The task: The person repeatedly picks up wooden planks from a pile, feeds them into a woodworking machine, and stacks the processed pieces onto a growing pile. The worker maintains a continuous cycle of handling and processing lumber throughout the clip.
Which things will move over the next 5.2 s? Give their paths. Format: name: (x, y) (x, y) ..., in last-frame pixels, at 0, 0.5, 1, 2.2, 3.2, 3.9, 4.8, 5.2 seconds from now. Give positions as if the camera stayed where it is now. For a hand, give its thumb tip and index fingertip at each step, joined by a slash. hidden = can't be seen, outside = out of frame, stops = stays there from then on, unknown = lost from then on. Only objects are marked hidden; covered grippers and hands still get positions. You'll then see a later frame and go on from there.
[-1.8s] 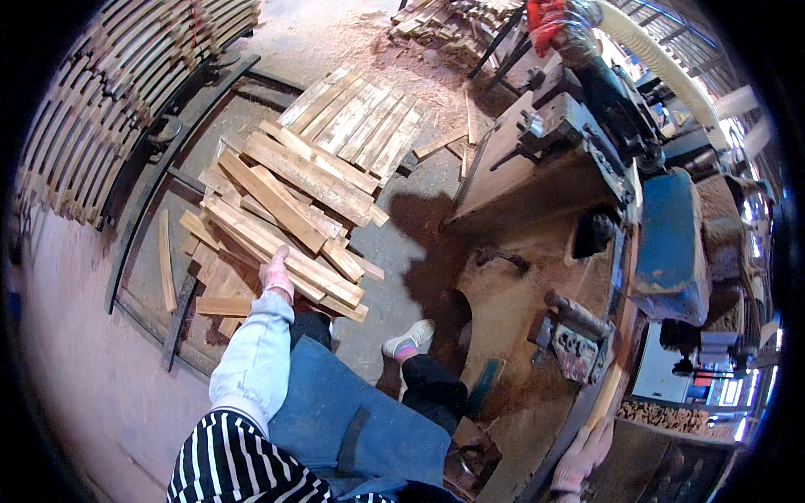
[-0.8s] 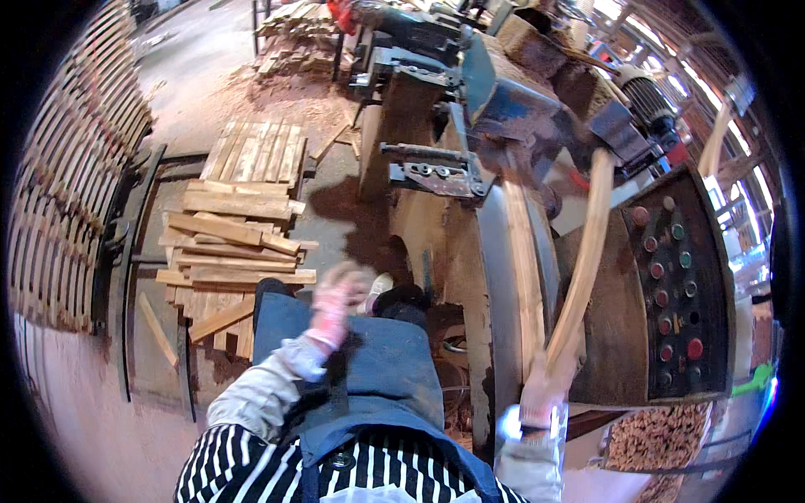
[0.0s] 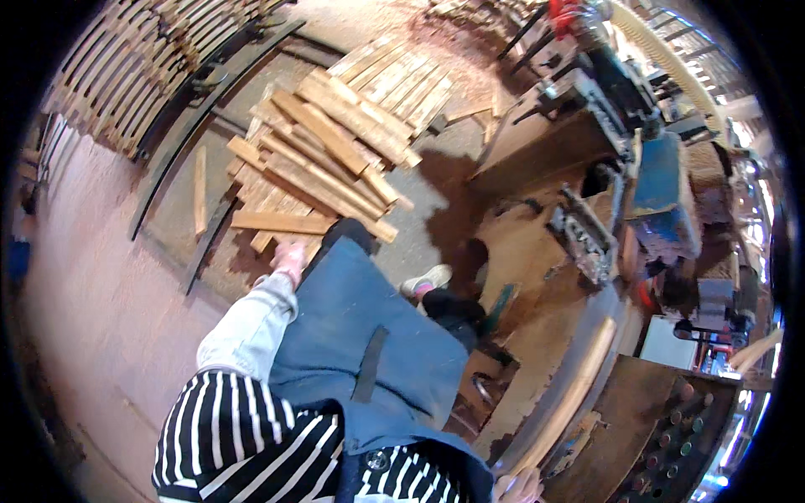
wooden plank: (569, 395) (615, 309) hidden hidden hidden hidden hidden hidden
wooden plank: (320, 130) (320, 130) (320, 133) (470, 73) (425, 217) (506, 285) (615, 320) hidden
wooden plank: (355, 157) (355, 157) (360, 161) (592, 323) (568, 396) (614, 339) hidden hidden
wooden plank: (284, 223) (290, 210) (265, 249) (265, 249) (265, 249) (265, 249) (296, 222) (291, 235)
left hand: (303, 240)/(302, 246) (322, 224)/(305, 216) (328, 147)/(343, 137) (446, 114)/(452, 64) (400, 125)/(420, 137) (490, 186)/(507, 191) (294, 216)/(285, 220) (293, 231)/(283, 248)
right hand: (511, 475)/(534, 467) (603, 330)/(617, 315) (371, 198)/(384, 171) (512, 432)/(560, 422) (507, 471)/(533, 460) (575, 351)/(595, 317) (605, 349)/(618, 342) (385, 209)/(401, 187)

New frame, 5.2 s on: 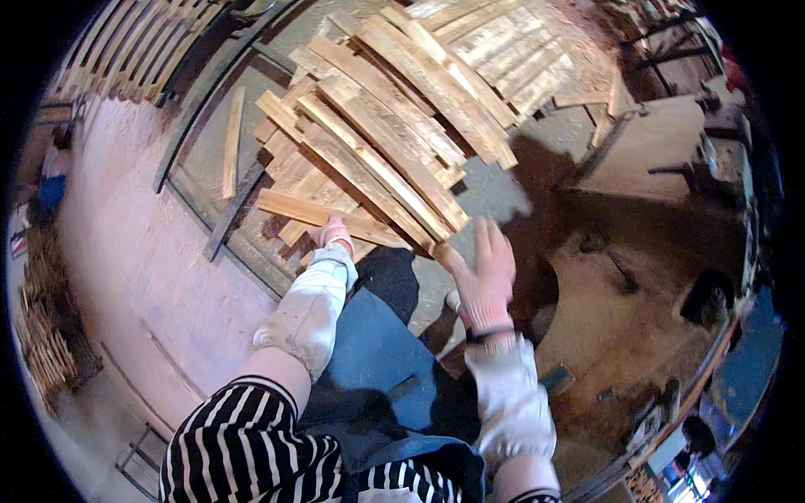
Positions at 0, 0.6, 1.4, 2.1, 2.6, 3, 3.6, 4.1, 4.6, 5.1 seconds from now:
wooden plank: (332, 219) (332, 208) (379, 170) (411, 359) outside outside outside (624, 465) (658, 465) hidden
wooden plank: (396, 151) (389, 149) (641, 330) outside (649, 472) hidden hidden hidden hidden hidden
wooden plank: (379, 165) (369, 158) (609, 315) outside outside outside hidden hidden hidden hidden
wooden plank: hidden hidden hidden hidden hidden (398, 154) (398, 154) (398, 154) (383, 168) outside
wooden plank: (367, 184) (367, 184) (367, 184) (367, 184) (367, 184) (367, 184) (367, 184) (395, 185) (393, 195) outside
left hand: (336, 214)/(322, 228) (340, 216)/(330, 231) (364, 143)/(369, 142) (387, 231)/(397, 217) (494, 348)/(499, 323) (508, 411)/(504, 379) (573, 491)/(581, 453) (435, 210)/(417, 218) (429, 198)/(424, 201) outside/(534, 475)
right hand: (452, 253)/(483, 222) (426, 235)/(447, 198) (515, 466)/(539, 421) (558, 502)/outside outside (550, 501)/(571, 497) outside outside (614, 468)/(645, 464) outside

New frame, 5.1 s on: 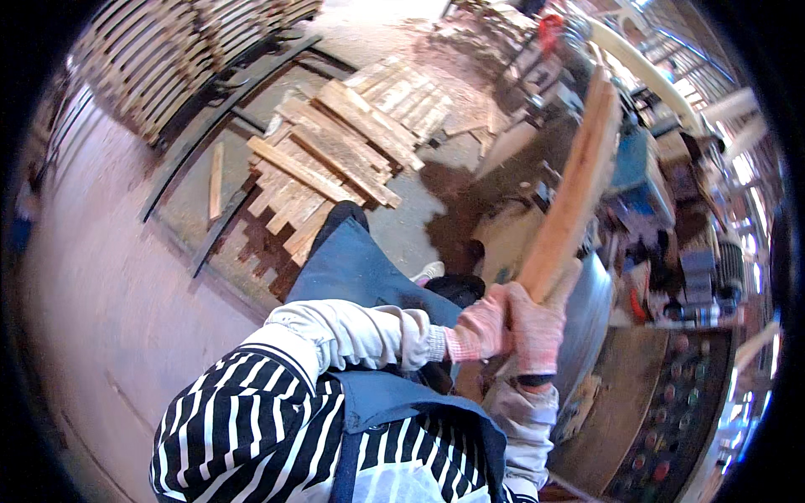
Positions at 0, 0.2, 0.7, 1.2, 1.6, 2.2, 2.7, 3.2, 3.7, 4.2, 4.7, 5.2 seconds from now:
wooden plank: (565, 201) (610, 311) (587, 316) (582, 309) (593, 294) hidden hidden hidden hidden hidden hidden hidden
wooden plank: (581, 201) (628, 317) (642, 313) (594, 318) (644, 317) (643, 263) (601, 286) (622, 260) hidden hidden hidden hidden
wooden plank: (345, 163) (345, 163) (345, 163) (345, 163) (341, 176) (343, 163) (396, 189) (577, 206) (570, 351) (602, 268) hidden hidden
wooden plank: hidden hidden hidden hidden hidden hidden (408, 182) (595, 214) (590, 359) (647, 242) (570, 346) (583, 244)
left hand: (531, 324)/(520, 305) (536, 424)/(545, 376) (463, 289)/(462, 271) (368, 181)/(368, 188) (382, 206)/(371, 220) (374, 170)/(370, 174) (393, 241)/(390, 241) (535, 313)/(529, 295) (523, 357)/(523, 336) (446, 258)/(446, 240) (313, 212)/(307, 208) (329, 189)/(315, 187)
right hand: (516, 287)/(575, 267) (563, 379)/(612, 360) (598, 346)/(633, 350) (547, 396)/(583, 381) (604, 366)/(632, 368) (614, 309)/(638, 306) (571, 340)/(585, 326) (543, 274)/(586, 247) (531, 426)/(566, 415) (609, 289)/(630, 282) (529, 426)/(548, 410) (508, 239)/(515, 218)

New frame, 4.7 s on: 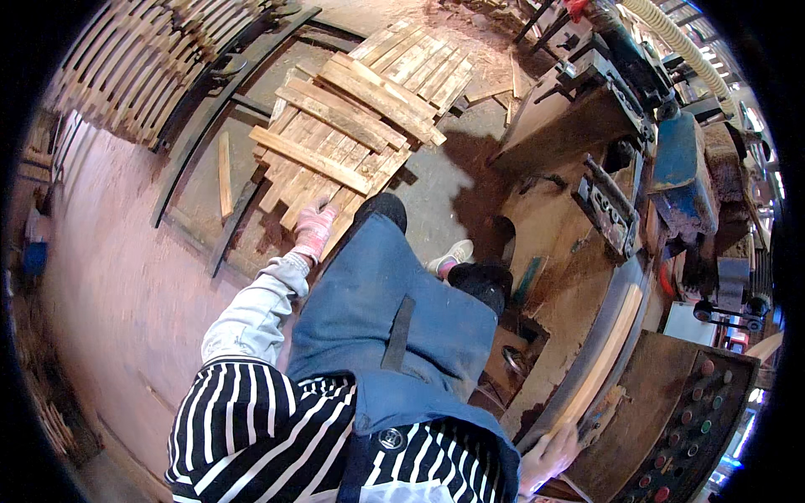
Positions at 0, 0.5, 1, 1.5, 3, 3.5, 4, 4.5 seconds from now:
wooden plank: (601, 362) (631, 266) hidden hidden hidden hidden hidden hidden
wooden plank: (386, 86) (386, 86) (386, 81) (374, 85) (567, 100) (653, 286) (635, 317) (651, 303)
wooden plank: (376, 101) (376, 101) (376, 101) (371, 98) (544, 110) (613, 294) (597, 298) (603, 328)
wooden plank: hidden hidden hidden hidden (535, 111) (603, 282) (592, 286) (611, 282)
wooden plank: hidden hidden hidden hidden (533, 107) (605, 283) (599, 291) (622, 288)
wooden plank: (348, 111) (348, 111) (348, 111) (348, 111) (521, 101) (608, 280) (602, 280) (619, 287)
wooden plank: (331, 119) (331, 119) (331, 119) (344, 110) (517, 97) (607, 245) (600, 249) (609, 256)
left hand: (334, 204)/(328, 199) (352, 173)/(337, 171) (358, 124)/(325, 129) (357, 114)/(347, 121) (502, 131)/(517, 146) (603, 263)/(601, 274) (585, 259)/(588, 268) (605, 254)/(612, 265)
right hand: (549, 437)/(570, 424) (549, 247)/(559, 223) (415, 97)/(424, 91) (402, 102)/(405, 102) (544, 195)/(576, 176) (602, 353)/(626, 337) (590, 357)/(616, 345) (598, 350)/(610, 338)

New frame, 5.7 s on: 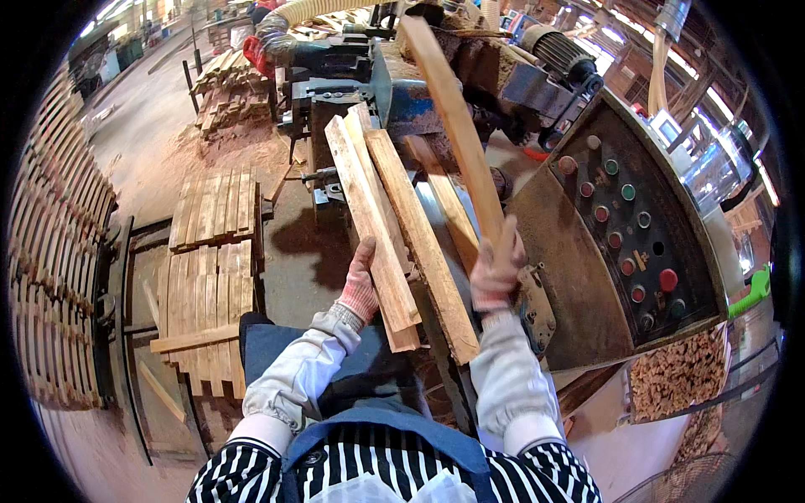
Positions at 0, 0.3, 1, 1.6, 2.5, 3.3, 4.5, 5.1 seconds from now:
wooden plank: (450, 207) (440, 193) hidden hidden hidden hidden hidden hidden
wooden plank: (460, 138) (462, 200) (455, 213) (424, 162) hidden hidden hidden hidden
wooden plank: (424, 245) (424, 245) (424, 245) (443, 286) (432, 182) hidden hidden hidden
wooden plank: (384, 226) (384, 229) (385, 230) (383, 224) (375, 213) (465, 145) (422, 168) hidden
wooden plank: (372, 223) (371, 225) (375, 224) (372, 225) (389, 197) (376, 207) (388, 191) (471, 279)
left hand: (369, 238)/(393, 235) (367, 239)/(395, 241) (368, 237)/(404, 245) (380, 238)/(404, 247) (405, 240)/(415, 243) (400, 263)/(404, 259) (418, 272)/(419, 276) (255, 285)/(256, 290)
right hand: (486, 247)/(516, 226) (497, 306)/(510, 283) (471, 272)/(479, 266) (476, 401)/(488, 371) (424, 305)/(443, 248) (476, 228)/(494, 224) (431, 220)/(436, 196) (493, 352)/(497, 325)

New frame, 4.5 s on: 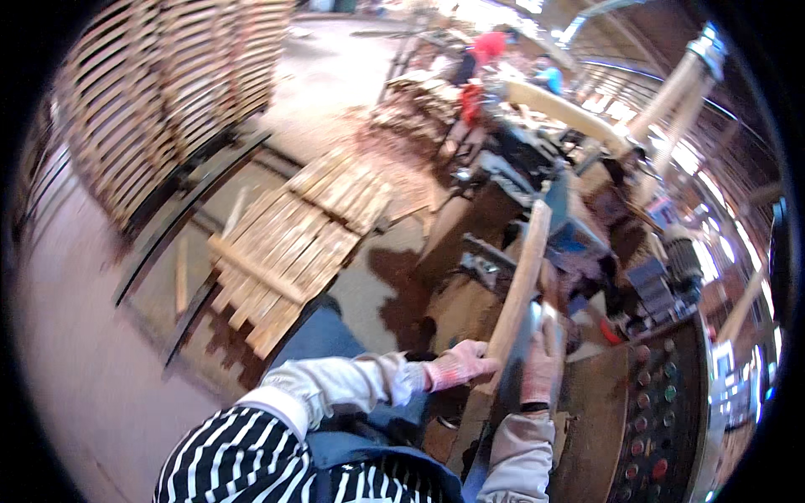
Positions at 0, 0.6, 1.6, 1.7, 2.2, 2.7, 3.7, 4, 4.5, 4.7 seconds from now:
wooden plank: (257, 269) (257, 269) (254, 267) (264, 262) (324, 206) (411, 237) (488, 252) (521, 409) (541, 337) (541, 323)
wooden plank: (519, 296) (523, 398) hidden hidden hidden hidden hidden hidden hidden hidden
wooden plank: hidden hidden (311, 293) (314, 283) (364, 186) (497, 215) (544, 299) hidden hidden hidden
wooden plank: hidden hidden hidden hidden (334, 220) (414, 257) (498, 267) (529, 420) (598, 287) (577, 289)
left hand: (499, 368)/(494, 371) (349, 278)/(343, 281) (270, 296)/(250, 289) (266, 304)/(251, 290) (315, 258)/(301, 229) (424, 244)/(426, 245) (499, 318)/(495, 298) (512, 351)/(492, 308) (299, 301)/(282, 292) (253, 331)/(237, 334)
right hand: (531, 337)/(543, 321) (502, 460)/(519, 442) (316, 290)/(318, 295) (315, 283)/(316, 286) (342, 198)/(343, 203) (481, 291)/(492, 275) (480, 370)/(506, 341) (483, 494)/(523, 475) (556, 353)/(583, 345) (539, 383)/(564, 371)

